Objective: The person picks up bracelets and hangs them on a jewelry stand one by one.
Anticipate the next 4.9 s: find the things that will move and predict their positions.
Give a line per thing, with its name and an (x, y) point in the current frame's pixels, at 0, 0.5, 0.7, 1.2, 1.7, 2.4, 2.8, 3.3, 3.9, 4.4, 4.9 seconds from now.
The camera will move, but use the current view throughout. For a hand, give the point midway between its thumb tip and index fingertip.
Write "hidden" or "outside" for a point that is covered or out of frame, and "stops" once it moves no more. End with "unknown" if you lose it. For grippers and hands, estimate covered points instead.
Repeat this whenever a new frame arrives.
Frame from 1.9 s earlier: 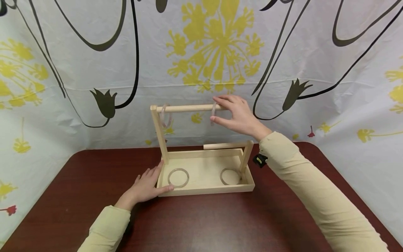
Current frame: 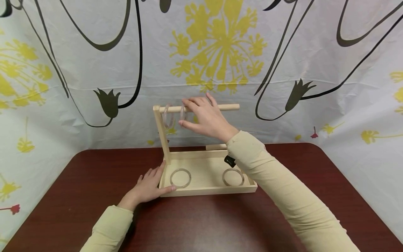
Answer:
right hand: (184, 111) (185, 111) (188, 112) (194, 126) (194, 141) (190, 154) (187, 161) (185, 168) (183, 177) (182, 178) (185, 176)

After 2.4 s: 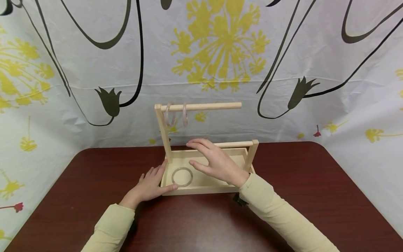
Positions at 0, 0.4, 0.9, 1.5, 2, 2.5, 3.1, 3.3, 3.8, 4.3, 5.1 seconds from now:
pale pink bangle bracelet: (183, 176) (183, 176) (183, 176) (183, 176) (182, 177) (184, 175) (185, 175) (185, 175) (184, 174) (183, 172) (185, 168)
right hand: (191, 153) (189, 160) (186, 167) (185, 176) (184, 177) (187, 175) (184, 174) (185, 174) (184, 172) (182, 170) (183, 167)

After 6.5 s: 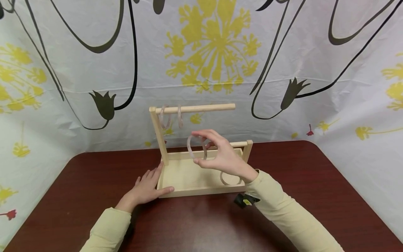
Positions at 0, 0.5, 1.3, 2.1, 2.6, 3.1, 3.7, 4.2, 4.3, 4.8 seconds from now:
pale pink bangle bracelet: (197, 148) (209, 135) (229, 118) (231, 111) (222, 112) (215, 113) (202, 115) (195, 116) stops
right hand: (196, 147) (208, 134) (230, 116) (234, 107) (225, 108) (218, 110) (204, 113) (198, 112) (198, 112) (204, 110)

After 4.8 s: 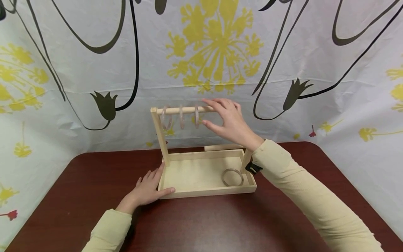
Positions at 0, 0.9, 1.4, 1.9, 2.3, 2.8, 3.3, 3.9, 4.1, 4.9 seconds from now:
pale pink bangle bracelet: (232, 178) (232, 178) (232, 178) (232, 178) (232, 178) (232, 178) (231, 176) (214, 178) (207, 179) (199, 177)
right hand: (206, 111) (237, 136) (245, 156) (245, 168) (238, 175) (234, 172) (228, 174) (211, 175) (205, 177) (197, 177)

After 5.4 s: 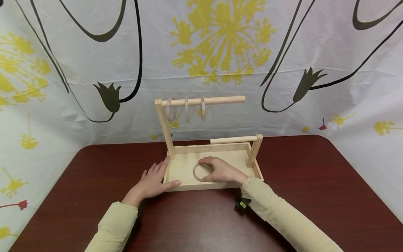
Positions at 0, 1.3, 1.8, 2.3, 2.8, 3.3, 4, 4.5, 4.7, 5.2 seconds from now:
pale pink bangle bracelet: (204, 172) (199, 171) (197, 169) (195, 168) (199, 166) (214, 164) (246, 159) (254, 146) (254, 142) (255, 130)
right hand: (203, 172) (199, 170) (196, 169) (194, 168) (198, 166) (214, 162) (245, 156) (254, 145) (255, 140) (255, 127)

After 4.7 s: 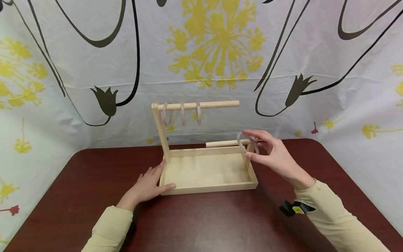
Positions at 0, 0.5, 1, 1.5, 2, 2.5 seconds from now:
pale pink bangle bracelet: (248, 144) (248, 132) (246, 116) (237, 110) (225, 110) (217, 111)
right hand: (249, 143) (249, 130) (247, 114) (238, 104) (226, 106) (220, 107)

